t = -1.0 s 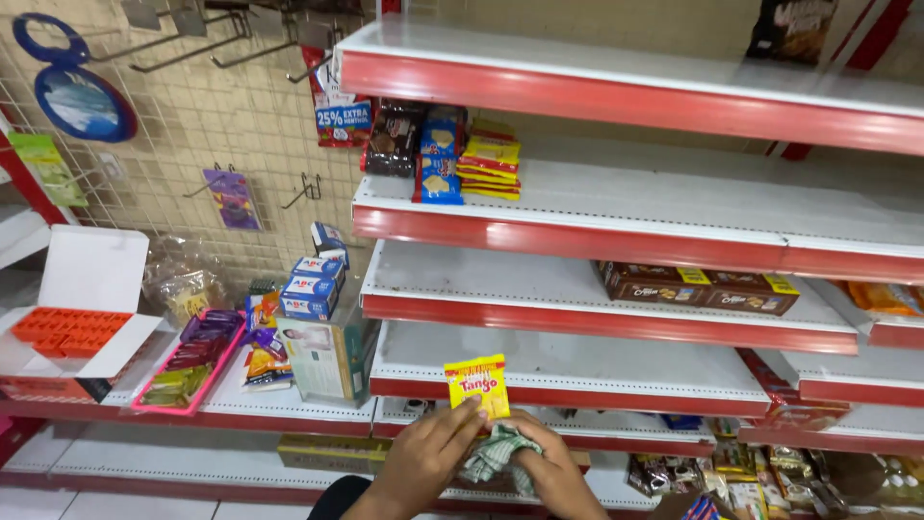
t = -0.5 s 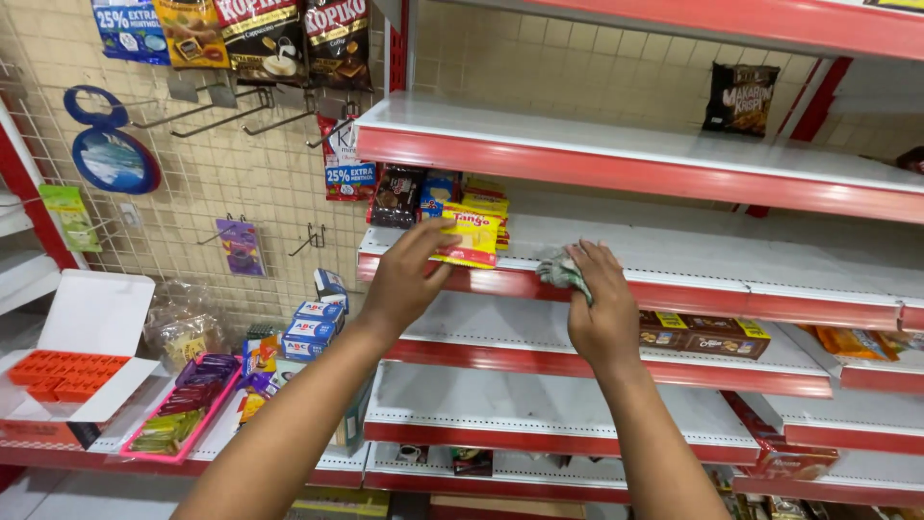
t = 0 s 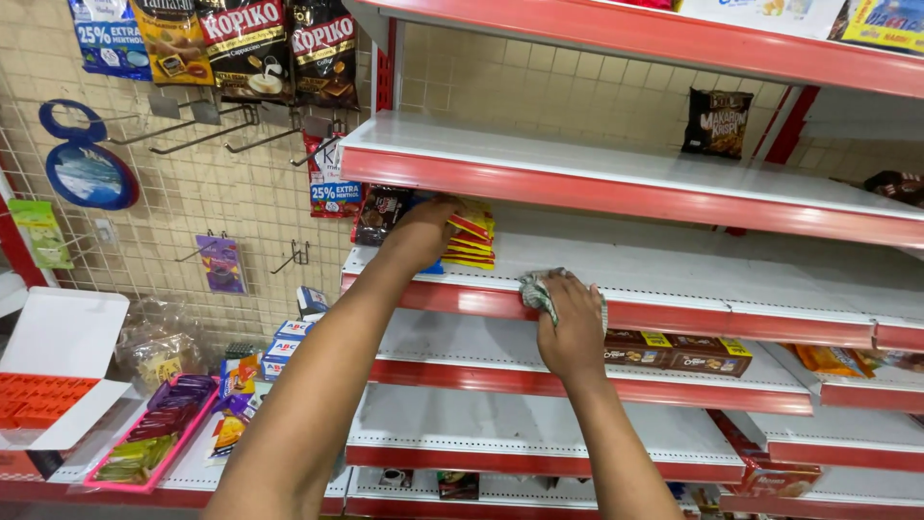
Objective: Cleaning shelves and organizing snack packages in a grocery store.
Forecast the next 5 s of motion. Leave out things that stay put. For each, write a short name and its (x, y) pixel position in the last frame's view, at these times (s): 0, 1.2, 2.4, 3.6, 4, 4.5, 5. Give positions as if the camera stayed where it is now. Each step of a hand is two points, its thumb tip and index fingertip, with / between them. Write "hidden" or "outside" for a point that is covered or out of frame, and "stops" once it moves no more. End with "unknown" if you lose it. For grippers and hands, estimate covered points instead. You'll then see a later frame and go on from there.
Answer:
green checked cleaning cloth: (547, 293) (551, 365) outside outside outside outside outside
left hand: (451, 229)/(460, 209) (530, 415)/(516, 349) outside outside outside outside outside
right hand: (549, 311)/(545, 281) (561, 392)/(558, 351) outside outside outside outside outside

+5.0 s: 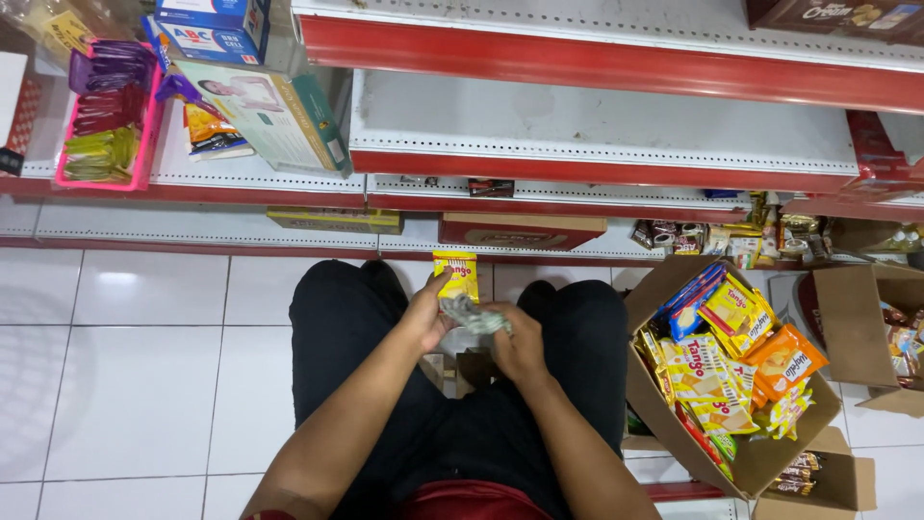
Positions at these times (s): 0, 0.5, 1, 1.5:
green checked cleaning cloth: (475, 319) (487, 285) (472, 336) (531, 308)
yellow Tango wafer packet: (456, 276) (472, 296) (450, 267) (517, 250)
left hand: (442, 264)/(465, 269) (464, 276)/(486, 289) (449, 260)/(444, 247) (472, 299)/(500, 265)
right hand: (494, 326)/(480, 308) (492, 309)/(497, 267) (488, 330)/(471, 316) (563, 308)/(537, 269)

